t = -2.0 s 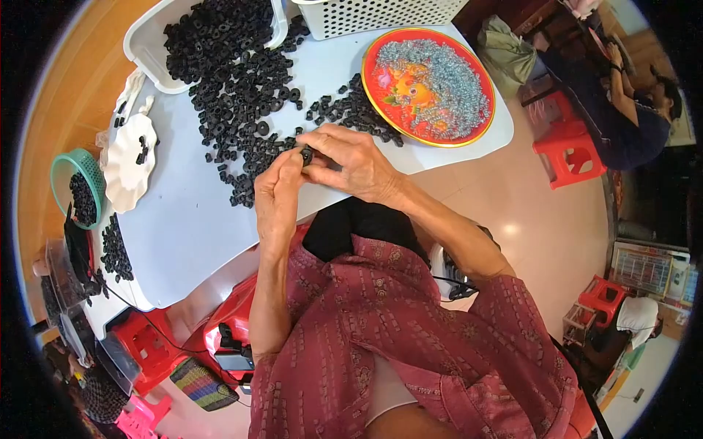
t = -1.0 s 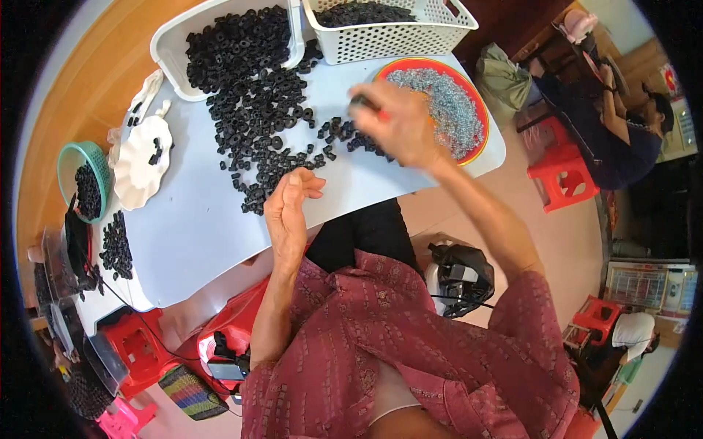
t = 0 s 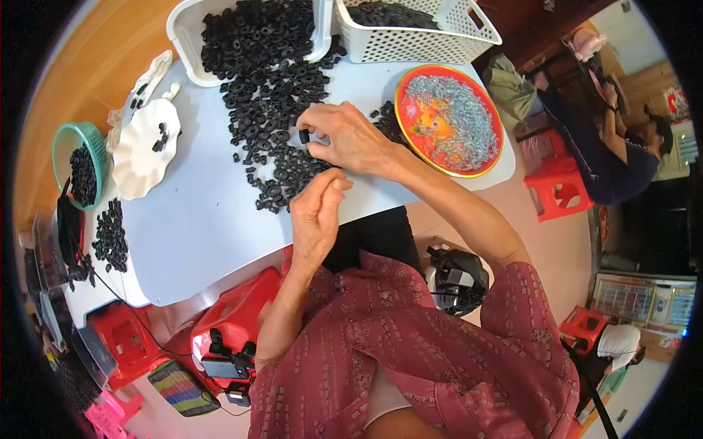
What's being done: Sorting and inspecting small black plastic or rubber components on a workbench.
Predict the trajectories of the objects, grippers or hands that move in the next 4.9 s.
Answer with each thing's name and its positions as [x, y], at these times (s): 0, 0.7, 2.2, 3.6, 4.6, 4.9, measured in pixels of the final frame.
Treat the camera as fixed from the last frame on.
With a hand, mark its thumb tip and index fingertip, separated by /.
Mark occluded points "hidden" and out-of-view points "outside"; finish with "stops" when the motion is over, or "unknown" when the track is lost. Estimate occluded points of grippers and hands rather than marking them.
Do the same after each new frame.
black plastic ring component: [304, 136] [328, 167] [343, 170] [335, 171] [340, 169] [346, 167]
left hand: [336, 184]/[341, 177] [323, 177]/[333, 171] [338, 173]/[348, 168] [330, 178]/[337, 161] [337, 175]/[343, 161] [345, 175]/[345, 161]
right hand: [314, 144]/[305, 130] [397, 138]/[395, 126] [350, 165]/[350, 165] [353, 163]/[344, 155] [356, 168]/[348, 162] [362, 166]/[355, 159]

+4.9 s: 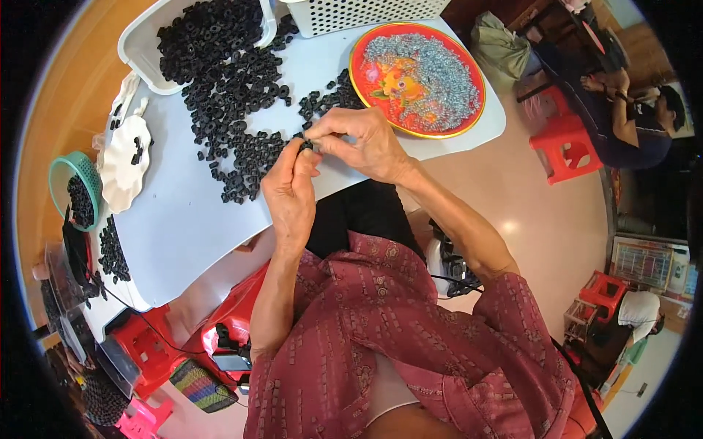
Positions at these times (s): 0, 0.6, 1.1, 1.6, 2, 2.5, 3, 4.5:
left hand: [307, 153]/[308, 139] [303, 151]/[308, 137] [299, 147]/[306, 136] [292, 144]/[303, 133] [293, 147]/[302, 135] [295, 146]/[306, 138] [303, 145]/[315, 141] [315, 157]/[314, 143]
right hand: [322, 141]/[313, 135] [315, 140]/[303, 135] [323, 150]/[306, 122] [305, 160]/[296, 135] [310, 157]/[302, 128] [312, 157]/[320, 144] outside [365, 103]/[365, 96]

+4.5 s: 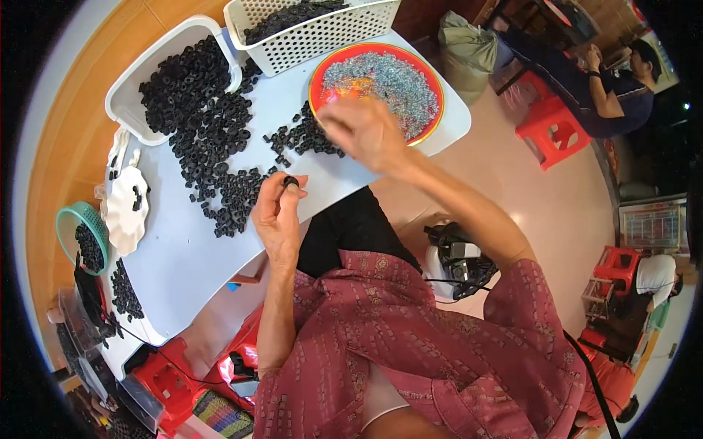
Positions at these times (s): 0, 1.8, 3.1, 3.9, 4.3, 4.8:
black plastic ring component: [290, 182] [276, 177] stops
left hand: [290, 187]/[288, 174] [273, 186]/[275, 172] [276, 183]/[278, 167] stops
right hand: [326, 130]/[325, 123] [272, 135]/[274, 130] [285, 171]/[275, 166] [286, 174]/[275, 168] stops

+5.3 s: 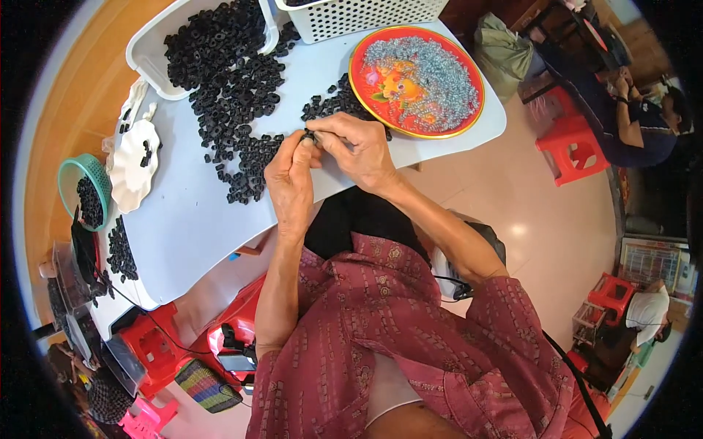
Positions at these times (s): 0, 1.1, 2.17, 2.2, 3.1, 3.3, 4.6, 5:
left hand: [306, 141]/[309, 132] [309, 142]/[318, 133] [302, 141]/[312, 129] [300, 140]/[310, 128] [299, 139]/[313, 132] [302, 139]/[316, 134] [309, 149]/[325, 166] [297, 152]/[292, 133]
right hand: [323, 137]/[313, 125] [324, 129]/[318, 123] [318, 145]/[310, 119] [318, 147]/[310, 118] [309, 155]/[304, 123] [312, 155]/[307, 122] [289, 98]/[283, 91] [306, 120]/[299, 113]

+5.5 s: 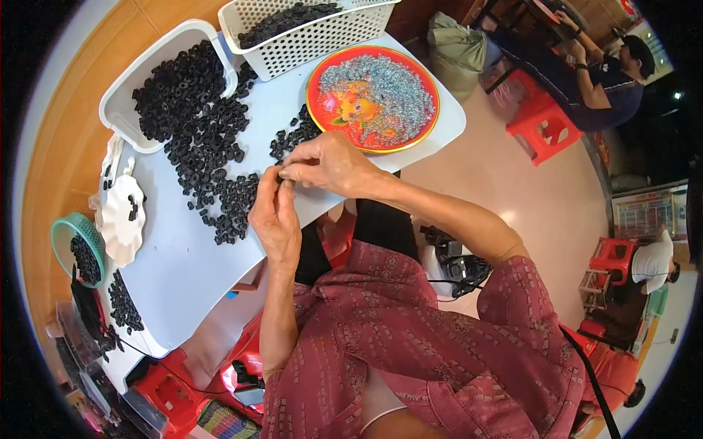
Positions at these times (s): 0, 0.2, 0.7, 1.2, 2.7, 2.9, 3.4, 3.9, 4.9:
left hand: [285, 185]/[274, 167] [281, 185]/[277, 173] [284, 181]/[280, 172] [287, 183]/[285, 171] [288, 188]/[286, 180] [286, 186]/[286, 178] [279, 187]/[276, 174] [280, 185]/[279, 169] [281, 184]/[285, 170]
right hand: [292, 168]/[290, 167] [339, 111]/[334, 108] [342, 112]/[340, 107] [292, 162]/[287, 165] [254, 140]/[253, 135] [258, 134]/[260, 129] [282, 171]/[278, 171] [280, 172]/[276, 171] [290, 173]/[280, 171]

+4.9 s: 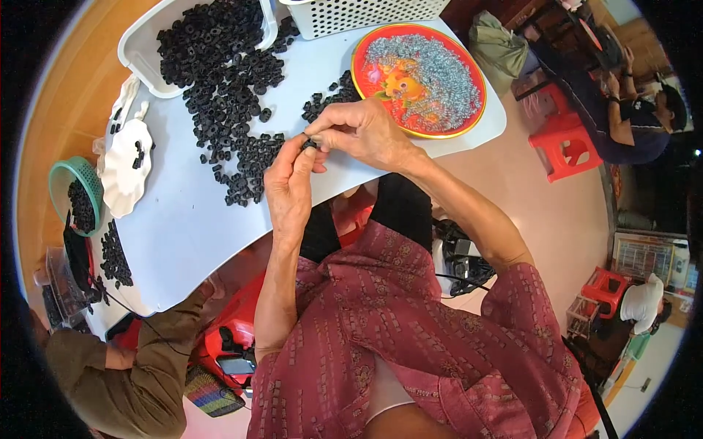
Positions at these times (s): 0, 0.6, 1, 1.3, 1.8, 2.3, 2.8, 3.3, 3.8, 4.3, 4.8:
black plastic ring component: [310, 144] [309, 138] [311, 133] [308, 138] [312, 134] [306, 139] [308, 134] [322, 60] hidden hidden hidden
black plastic ring component: [265, 114] [265, 114] [265, 114] [265, 114] [265, 114] [265, 114] [265, 114] [265, 114] [265, 114] [279, 117] [306, 137]
left hand: [309, 150]/[315, 135] [305, 148]/[309, 133] [305, 142]/[312, 130] [301, 144]/[308, 130] [302, 143]/[308, 133] [296, 142]/[308, 130] [301, 139]/[310, 131] [280, 142]/[309, 157] [282, 141]/[310, 141] [282, 146]/[289, 133] [298, 139]/[300, 126]
right hand: [322, 140]/[311, 135] [324, 147]/[308, 125] [319, 155]/[309, 124] [310, 154]/[306, 128] [312, 153]/[308, 120] [306, 156]/[306, 128] [308, 152]/[307, 127] [318, 76]/[320, 51] [277, 105]/[270, 94] [295, 122]/[288, 111] [324, 146]/[317, 139]

